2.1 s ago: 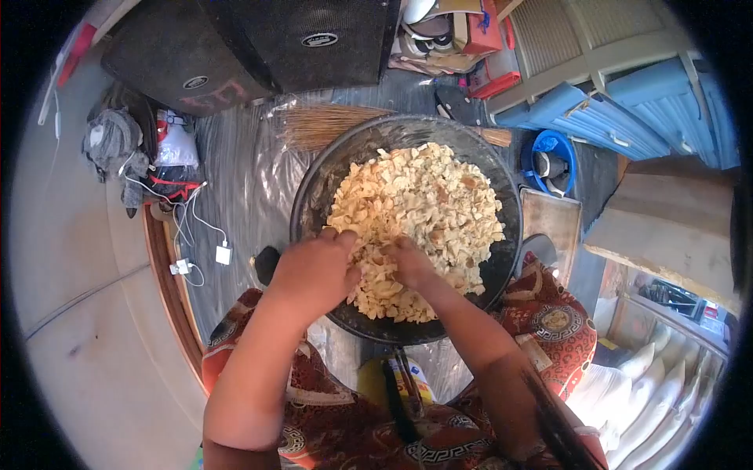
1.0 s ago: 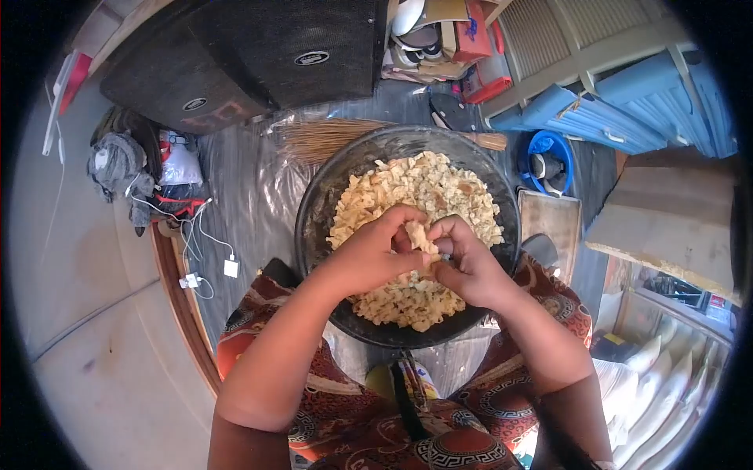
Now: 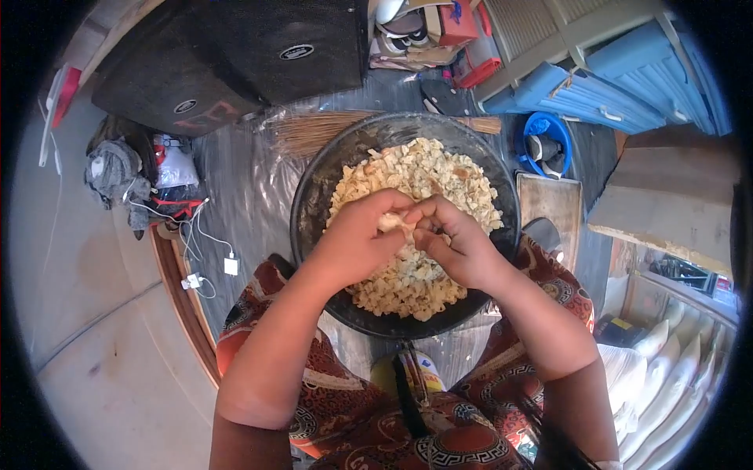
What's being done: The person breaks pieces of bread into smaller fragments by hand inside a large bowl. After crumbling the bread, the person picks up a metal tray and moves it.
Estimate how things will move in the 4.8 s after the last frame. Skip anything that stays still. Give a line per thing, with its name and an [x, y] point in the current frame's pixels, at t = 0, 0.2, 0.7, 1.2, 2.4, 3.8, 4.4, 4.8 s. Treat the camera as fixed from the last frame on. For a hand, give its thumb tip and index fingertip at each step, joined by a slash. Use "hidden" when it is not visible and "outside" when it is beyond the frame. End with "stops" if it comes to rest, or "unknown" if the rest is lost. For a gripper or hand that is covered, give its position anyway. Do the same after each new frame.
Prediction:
left hand: [401, 235]/[410, 209] [402, 221]/[405, 201] [402, 219]/[402, 208] [382, 263]/[373, 242] [399, 326]/[391, 302] [384, 277]/[372, 249] [397, 279]/[385, 252] [392, 277]/[378, 247]
right hand: [416, 239]/[412, 222] [414, 238]/[415, 213] [408, 224]/[413, 208] [407, 231]/[411, 213] [427, 214]/[439, 203] [461, 216]/[461, 231] [386, 262]/[399, 226] [397, 232]/[396, 229]

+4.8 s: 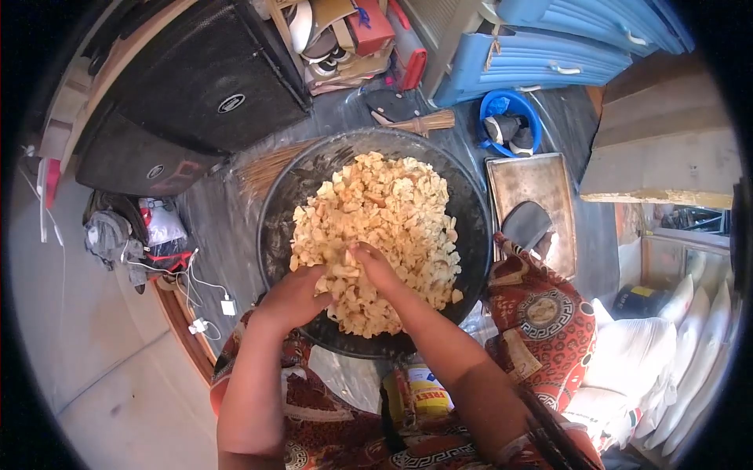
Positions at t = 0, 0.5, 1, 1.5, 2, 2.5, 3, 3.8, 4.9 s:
pile of bread fragments: [375, 241] [376, 256] stops
piece of bread: [345, 266] [343, 261] [373, 314] [322, 283] [346, 273] [349, 269] [341, 277] [312, 267] [330, 277]
left hand: [335, 298]/[323, 270] [336, 277]/[332, 255] [377, 323]/[394, 286] [307, 277]/[317, 262] [336, 282]/[342, 255] [349, 281]/[345, 258] [341, 280]/[342, 265] [304, 256]/[321, 252] [326, 276]/[327, 241]
right hand: [352, 251]/[357, 248] [341, 271]/[336, 249] [389, 333]/[381, 293] [391, 274]/[391, 256] [370, 261]/[356, 247] [372, 266]/[363, 244] [366, 280]/[363, 265] [362, 284]/[362, 268] [350, 289]/[349, 270]

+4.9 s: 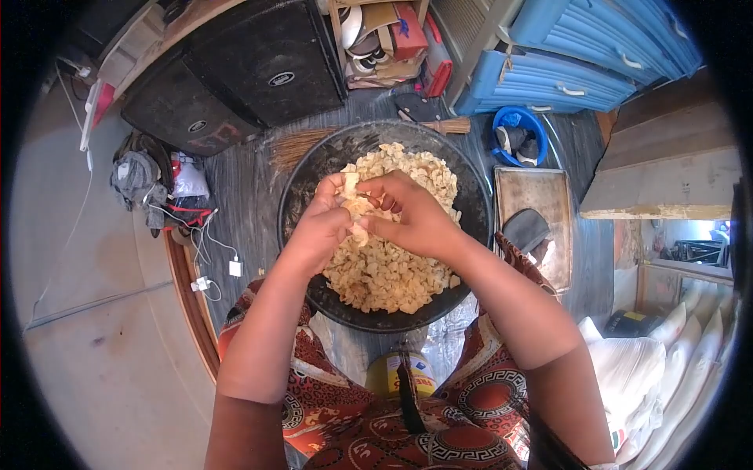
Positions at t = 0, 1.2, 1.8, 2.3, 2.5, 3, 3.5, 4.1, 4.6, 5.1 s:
left hand: [352, 205]/[357, 182] [356, 203]/[360, 203] [356, 216]/[364, 186] [350, 204]/[340, 201] [403, 261]/[397, 237] [421, 282]/[428, 261] [367, 259]/[362, 238] [428, 302]/[439, 281] [424, 273]/[428, 264] [362, 231]/[361, 211]
right hand: [370, 216]/[373, 201] [378, 209]/[375, 197] [375, 207]/[374, 196] [393, 211]/[385, 197] [433, 204]/[424, 184] [469, 232]/[462, 214] [468, 226]/[461, 204] [463, 234]/[457, 212] [462, 233]/[456, 212] [448, 229]/[442, 208]

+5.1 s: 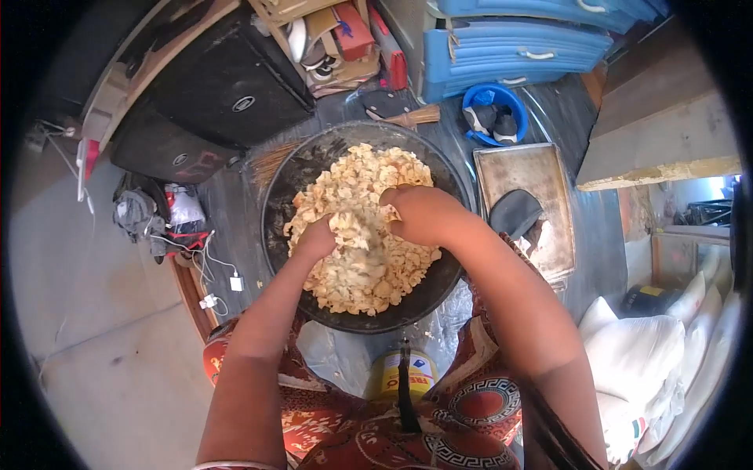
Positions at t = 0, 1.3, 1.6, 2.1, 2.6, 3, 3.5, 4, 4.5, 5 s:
pile of bread fragments: [361, 229] [337, 232] stops
piece of bread: [346, 228] [304, 224] [312, 230] [293, 211] [299, 217] stops
left hand: [333, 237]/[331, 217] [301, 223]/[309, 219] [310, 227]/[311, 229] [301, 217]/[295, 208] [294, 223]/[295, 216] [309, 232]/[304, 223] [302, 225]/[301, 202] [307, 227]/[306, 200] [306, 233]/[306, 207] [302, 229]/[310, 205]
right hand: [397, 226]/[391, 205] [330, 228]/[328, 202] [317, 236]/[311, 220] [348, 197]/[342, 186] [350, 203]/[342, 187] [320, 227]/[314, 209] [327, 213]/[322, 200] [320, 224]/[315, 213] [322, 217]/[319, 206] [330, 194]/[330, 182]

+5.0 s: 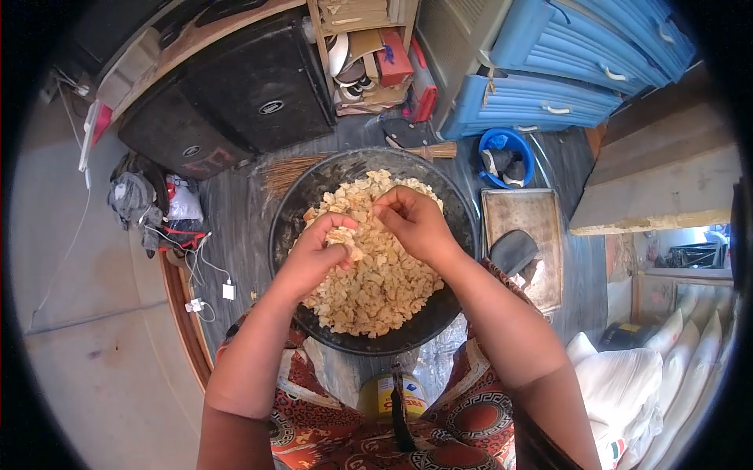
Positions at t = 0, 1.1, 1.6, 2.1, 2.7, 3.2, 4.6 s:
pile of bread fragments: [372, 254] [372, 254] [370, 254] [365, 253] [343, 265] [364, 248] [352, 236]
piece of bread: [344, 242] [358, 238] hidden hidden hidden hidden hidden
left hand: [344, 249]/[355, 227] [358, 251]/[355, 241] [317, 261]/[317, 232] [325, 284]/[317, 262] [351, 265]/[342, 261] [334, 265]/[340, 236] [332, 251]/[338, 232]
right hand: [376, 218]/[377, 207] [367, 246]/[359, 233] [406, 265]/[408, 254] [394, 278]/[395, 265] [347, 266]/[354, 259] [399, 208]/[401, 193] [356, 250]/[346, 233]

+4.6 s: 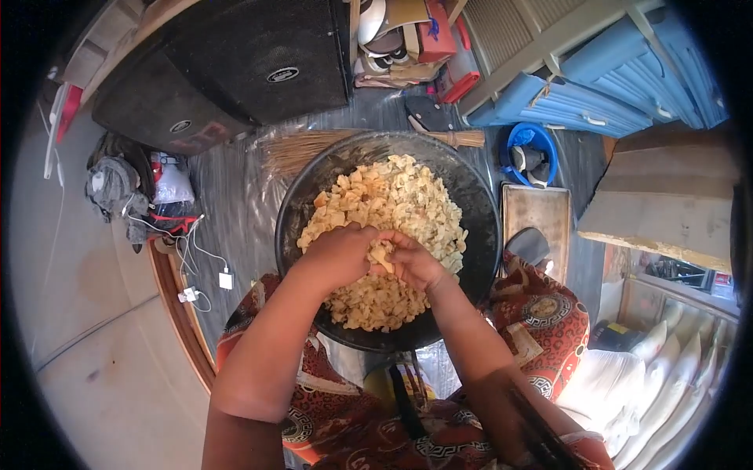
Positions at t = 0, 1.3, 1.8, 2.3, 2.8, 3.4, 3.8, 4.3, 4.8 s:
left hand: [367, 263]/[372, 238] [352, 256]/[352, 241] [361, 256]/[359, 239] [356, 258]/[352, 235] [346, 252]/[342, 227] [340, 248]/[337, 221] [346, 252]/[341, 227] [351, 261]/[345, 235] [367, 254]/[366, 223]
right hand: [389, 257]/[376, 236] [363, 243]/[380, 214] [398, 281]/[403, 255] [358, 265]/[367, 237] [386, 208]/[385, 195] [366, 248]/[363, 220] [365, 247]/[371, 229] [391, 234]/[392, 214] [381, 231]/[378, 211]

